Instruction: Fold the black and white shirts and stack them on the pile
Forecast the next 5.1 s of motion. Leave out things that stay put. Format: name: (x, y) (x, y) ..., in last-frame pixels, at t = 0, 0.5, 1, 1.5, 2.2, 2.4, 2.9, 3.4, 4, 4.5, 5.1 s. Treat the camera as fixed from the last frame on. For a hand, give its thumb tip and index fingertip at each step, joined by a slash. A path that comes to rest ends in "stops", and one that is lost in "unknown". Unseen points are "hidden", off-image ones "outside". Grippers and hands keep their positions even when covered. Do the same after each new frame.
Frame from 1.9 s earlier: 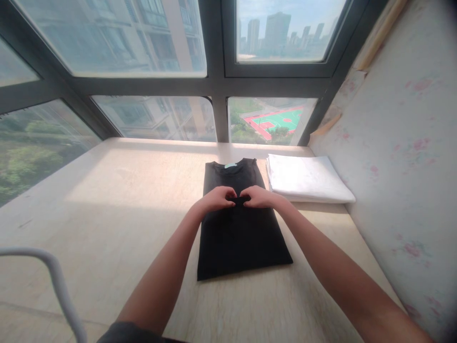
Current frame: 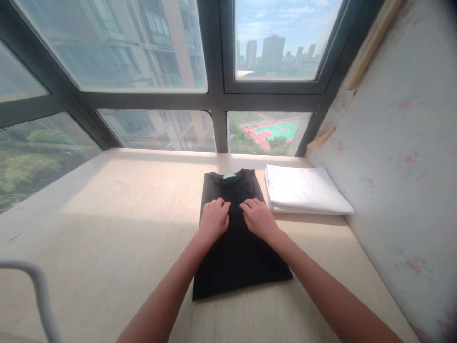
black T-shirt: (237, 234) (236, 247) (241, 270) (239, 270) (240, 269) (239, 277) (237, 267) (238, 264) (237, 264) (236, 266) (247, 262)
left hand: (229, 218)/(231, 210) (233, 254)/(234, 232) (236, 279)/(234, 247) outside/(232, 333) outside/(210, 337) outside (185, 243)/(184, 234) (196, 236)/(195, 238) (195, 237)/(194, 233) (197, 254)/(192, 253) (217, 248)/(211, 241)
right hand: (245, 214)/(240, 210) (244, 244)/(238, 231) (256, 267)/(253, 242) outside (309, 336)/(285, 327) (321, 340)/(300, 331) (272, 214)/(267, 205) (265, 219)/(267, 213) (262, 223)/(262, 211) (265, 233)/(270, 238) (295, 232)/(285, 220)

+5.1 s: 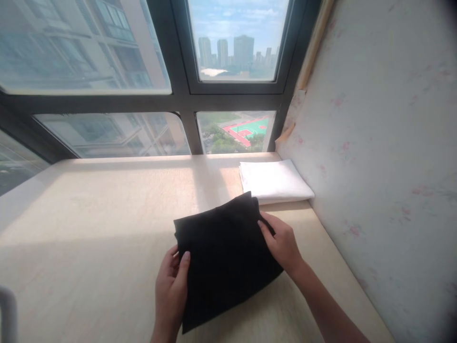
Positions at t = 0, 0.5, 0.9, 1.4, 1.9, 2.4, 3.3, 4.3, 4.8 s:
black T-shirt: (225, 259) (273, 179) (268, 180) (272, 173) (269, 180) (270, 179) (270, 183) (271, 173) (268, 175)
left hand: (190, 251)/(186, 245) (250, 179)/(244, 175) (247, 187)/(243, 181) (253, 170)/(251, 165) (249, 189)/(250, 184) (247, 190)/(249, 185) (244, 185)/(241, 180) (245, 170)/(248, 163) (254, 183)/(247, 174)
right hand: (263, 222)/(255, 213) (301, 170)/(301, 167) (294, 180)/(290, 175) (296, 194)/(285, 183) (304, 192)/(293, 184) (304, 182)/(312, 169) (296, 176)/(300, 175) (298, 155)/(293, 151) (292, 178)/(290, 174)

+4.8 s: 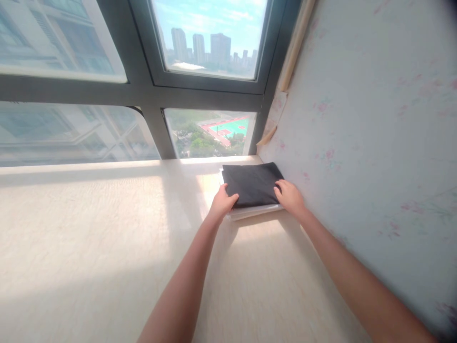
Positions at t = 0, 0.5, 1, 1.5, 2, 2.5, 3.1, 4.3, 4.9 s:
left hand: (237, 195)/(228, 183) (232, 202)/(231, 191) (188, 260)/(191, 253) (184, 325)/(189, 321) (183, 316)/(189, 309) (217, 279)/(223, 275) (214, 279)/(223, 272) (210, 280)/(218, 275) (211, 283)/(219, 280)
right hand: (277, 186)/(274, 182) (270, 186)/(271, 180) (267, 191)/(259, 196) (252, 263)/(250, 271) (250, 264)/(246, 271) (250, 260)/(246, 268) (222, 276)/(211, 274) (253, 188)/(253, 189) (264, 178)/(266, 181)

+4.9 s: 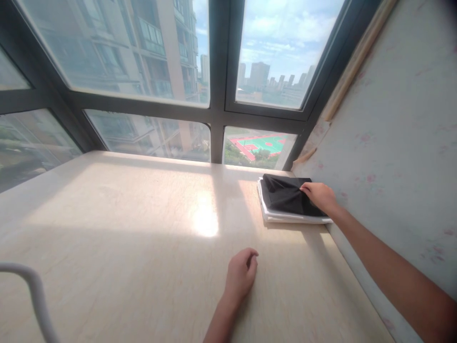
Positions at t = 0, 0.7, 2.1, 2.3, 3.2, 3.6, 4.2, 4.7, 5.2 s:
black T-shirt: (288, 194) (290, 195) (255, 212) (247, 230) (234, 243) (157, 255) (76, 286) (100, 267) (100, 267)
white T-shirt: (287, 215) (287, 215) (287, 215) (287, 215) (287, 215) (287, 215) (287, 215) (287, 215) (290, 198)
right hand: (302, 188)/(303, 191) (295, 197)/(291, 197) (281, 135)/(277, 137) (279, 120)/(271, 125) (292, 251)/(286, 254) (288, 255)/(283, 256) (300, 239)/(292, 240) (292, 198)/(289, 196) (293, 198)/(292, 198)

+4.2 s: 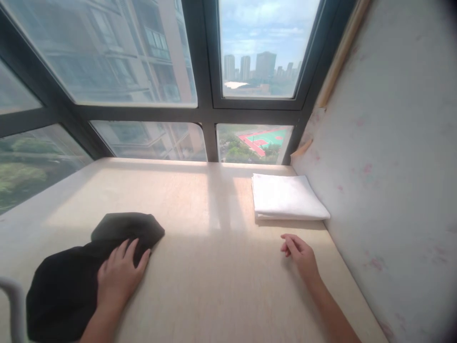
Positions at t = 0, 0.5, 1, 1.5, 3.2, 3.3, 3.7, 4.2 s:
black T-shirt: (86, 276) (98, 266) stops
white T-shirt: (287, 197) (287, 197) (275, 195) (272, 196) (246, 203) (230, 229) (191, 296) (217, 276)
left hand: (148, 249)/(139, 239) (200, 240)/(202, 236) (200, 240)/(204, 239) (200, 241)/(205, 240) (199, 245)/(204, 243) (194, 245)/(200, 241) (170, 255)/(173, 249) (206, 262)/(208, 255)
right hand: (288, 237)/(283, 238) (288, 194)/(285, 192) (288, 193)/(289, 194) (294, 184)/(294, 187) (323, 106)/(318, 108) unknown

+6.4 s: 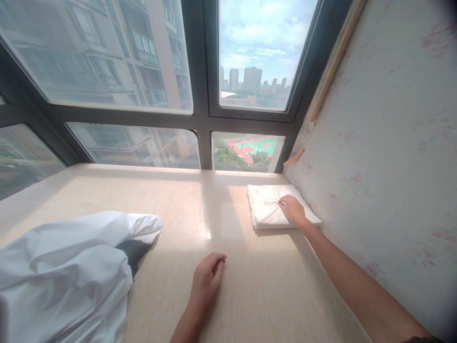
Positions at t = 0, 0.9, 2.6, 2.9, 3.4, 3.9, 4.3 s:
cream T-shirt: (278, 206) (254, 216) (26, 201) (35, 310) (52, 288) stops
left hand: (223, 261)/(228, 261) (207, 259)/(213, 254) outside (107, 264)/(98, 263) (201, 260)/(200, 269) (218, 270)/(218, 276) (217, 269)/(218, 276)
right hand: (281, 202)/(278, 205) (271, 165)/(274, 165) (300, 249)/(297, 248) (298, 249)/(295, 248) (299, 246)/(296, 245) (281, 208)/(280, 205) (286, 202)/(284, 206)

